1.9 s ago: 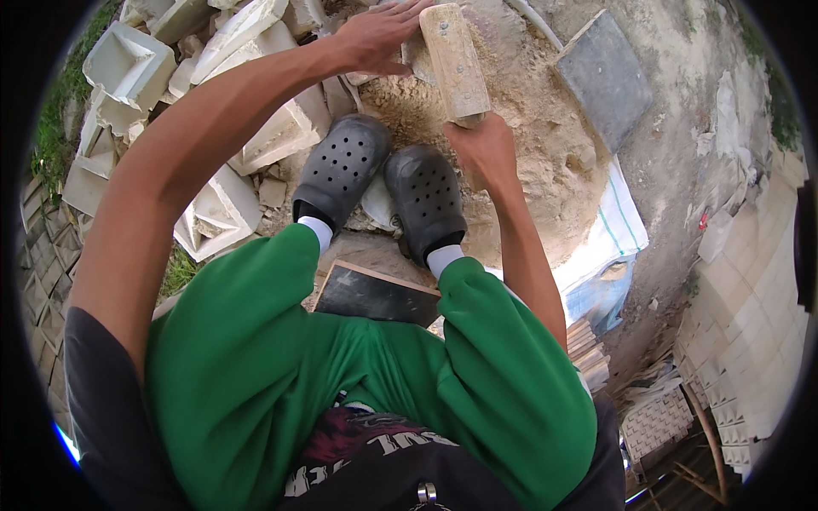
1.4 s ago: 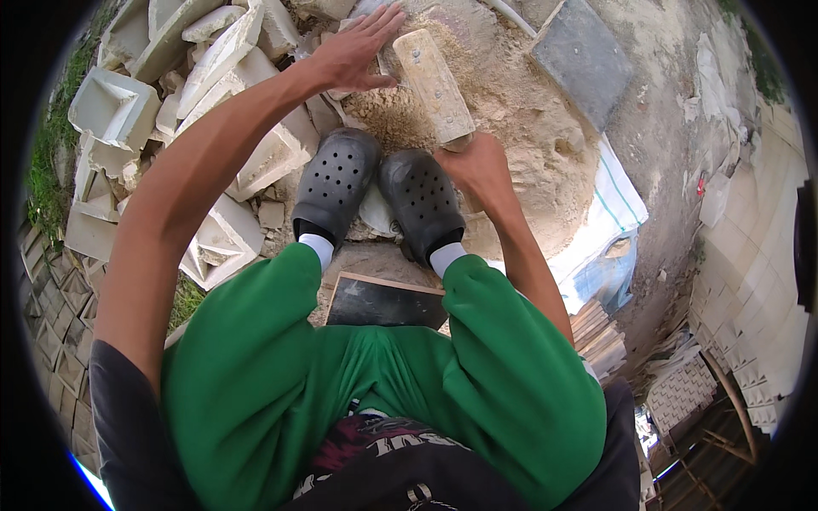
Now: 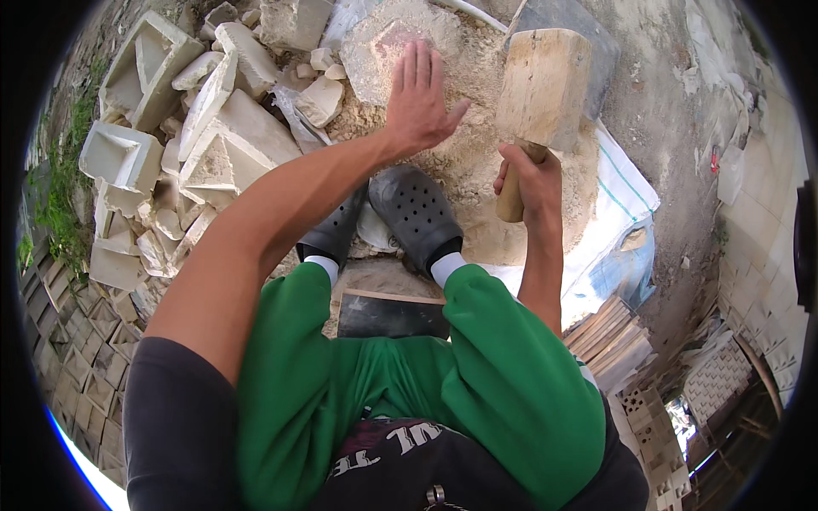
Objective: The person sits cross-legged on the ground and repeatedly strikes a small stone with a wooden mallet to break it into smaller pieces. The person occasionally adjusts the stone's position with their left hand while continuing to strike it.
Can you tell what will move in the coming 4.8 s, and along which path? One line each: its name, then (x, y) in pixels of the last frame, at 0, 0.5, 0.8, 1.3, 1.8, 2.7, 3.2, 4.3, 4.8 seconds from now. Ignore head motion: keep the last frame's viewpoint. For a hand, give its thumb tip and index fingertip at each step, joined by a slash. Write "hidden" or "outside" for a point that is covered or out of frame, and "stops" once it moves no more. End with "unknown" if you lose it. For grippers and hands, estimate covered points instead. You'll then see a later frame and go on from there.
wooden mallet: (542, 95) (533, 94) (538, 100) (529, 98) (526, 101) (522, 102) (513, 101) (459, 111) (462, 109)
small cream stone: (335, 72) (335, 72) (335, 72) (335, 72) (335, 72) (335, 72) (335, 72) (355, 60) (385, 50)
left hand: (468, 104)/(444, 60) (477, 155)/(453, 98) (441, 114)/(406, 66) (451, 150)/(432, 92) (438, 129)/(413, 62) (440, 94)/(413, 38) (439, 134)/(446, 83) (352, 64)/(349, 62) (393, 57)/(384, 46)
right hand: (504, 146)/(506, 155) (497, 151)/(501, 161) (501, 154)/(504, 165) (496, 156)/(500, 167) (492, 157)/(498, 167) (489, 160)/(494, 171) (483, 163)/(487, 172) (442, 170)/(451, 171) (441, 165)/(452, 173)

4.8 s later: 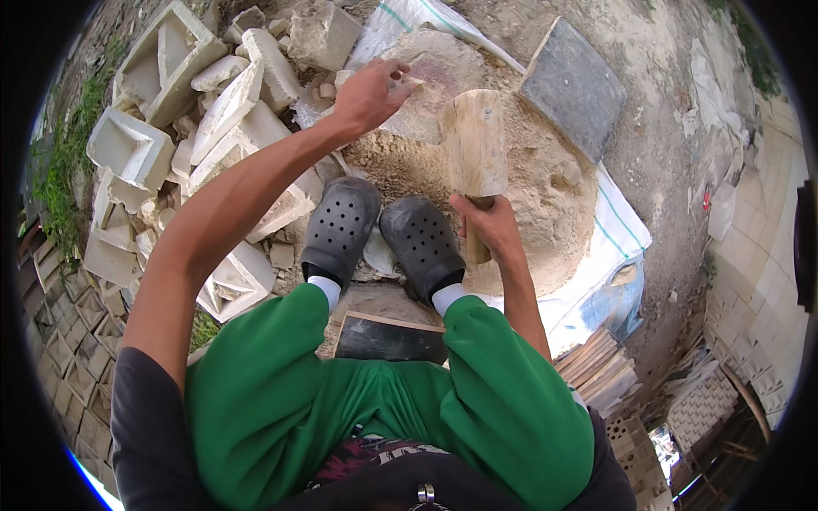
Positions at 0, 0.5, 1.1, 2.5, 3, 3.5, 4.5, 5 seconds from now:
wooden mallet: (476, 146) (477, 138) (463, 101) (442, 75) (464, 101) (454, 109) (444, 91) (441, 85)
left hand: (415, 88)/(406, 76) (419, 98)/(412, 84) (408, 105)/(403, 100) (410, 103)/(404, 93) (414, 101)/(412, 91) (413, 82)/(405, 81) (412, 89)/(410, 83) (412, 91)/(410, 84)
right hand: (452, 199)/(461, 206) (452, 187)/(462, 193) (440, 156)/(453, 151) (416, 133)/(436, 134) (429, 161)/(435, 168) (428, 171)/(433, 172) (427, 151)/(436, 158) (419, 148)/(432, 150)

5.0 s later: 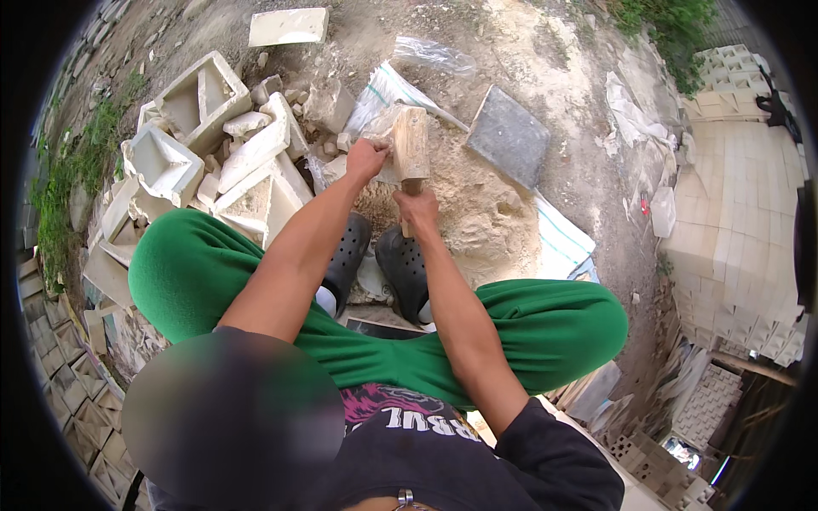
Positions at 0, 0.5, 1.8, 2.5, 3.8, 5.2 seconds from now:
left hand: (389, 151)/(387, 147) (387, 151)/(383, 148) (387, 151)/(382, 148) (390, 157)/(387, 154) (388, 157)/(380, 150) (378, 168)/(375, 156)

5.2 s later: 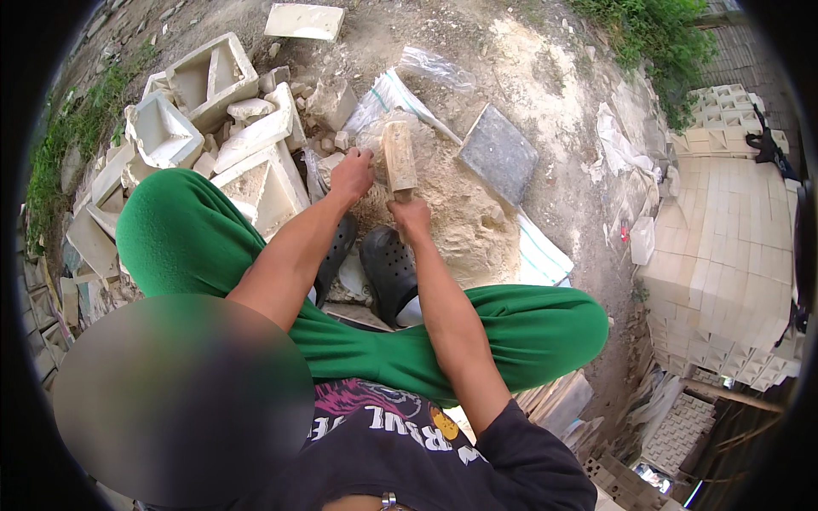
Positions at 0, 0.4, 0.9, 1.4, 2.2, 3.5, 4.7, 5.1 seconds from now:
wooden mallet: (400, 158) (411, 163) (415, 162) (422, 146) (407, 162) (411, 164) (407, 159) (414, 147)
left hand: (371, 169)/(369, 158) (375, 165)/(376, 158) (382, 164)/(382, 158) stops
right hand: (392, 204)/(400, 210) (396, 201)/(406, 206) (395, 207)/(396, 215) (399, 190)/(405, 195) (396, 209)/(402, 215) (395, 209)/(401, 216) (393, 197)/(398, 204) (394, 187)/(398, 194)

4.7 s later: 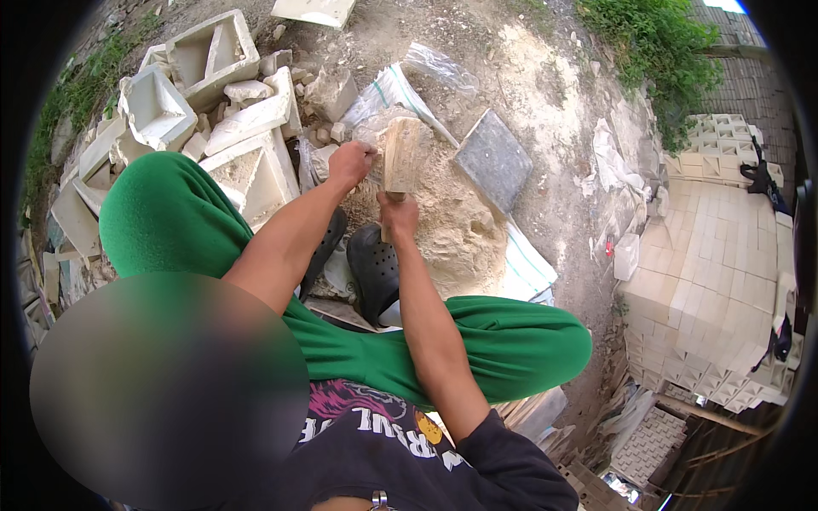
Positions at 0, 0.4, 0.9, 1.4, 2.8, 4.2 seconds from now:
wooden mallet: (403, 157) (411, 146) (408, 149) (400, 162) (400, 154) (428, 136)
right hand: (385, 195)/(389, 202) (388, 185)/(390, 192) (390, 191)/(394, 196) (382, 205)/(387, 210) (381, 194)/(389, 197) (394, 173)/(401, 177)

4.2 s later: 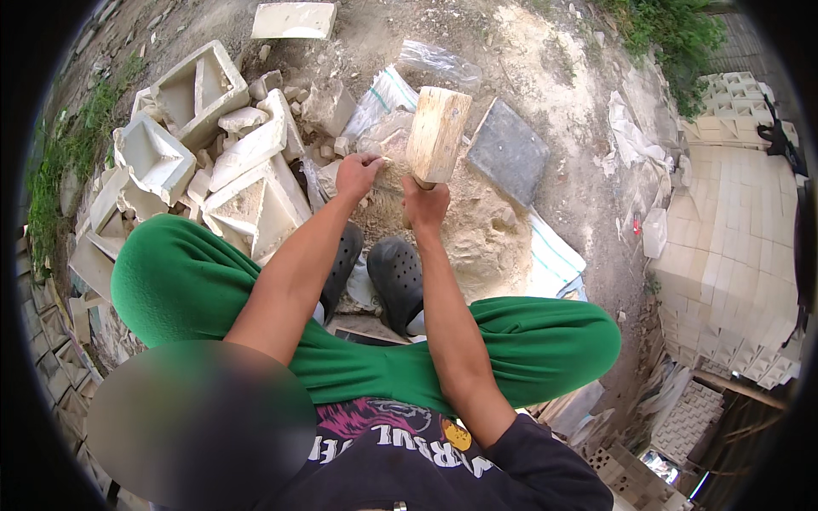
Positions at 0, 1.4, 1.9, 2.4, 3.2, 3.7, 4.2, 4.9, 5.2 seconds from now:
wooden mallet: (437, 137) (403, 159) (417, 154) (426, 141) (409, 167) (418, 161) (427, 153) (423, 161) (406, 157)
right hand: (407, 181)/(415, 183) (389, 203)/(403, 199) (398, 195)/(410, 193) (404, 186)/(418, 183) (400, 207)/(412, 204) (401, 203)/(412, 200) (407, 196)/(419, 197) (400, 201)/(413, 199) (401, 202)/(415, 202)

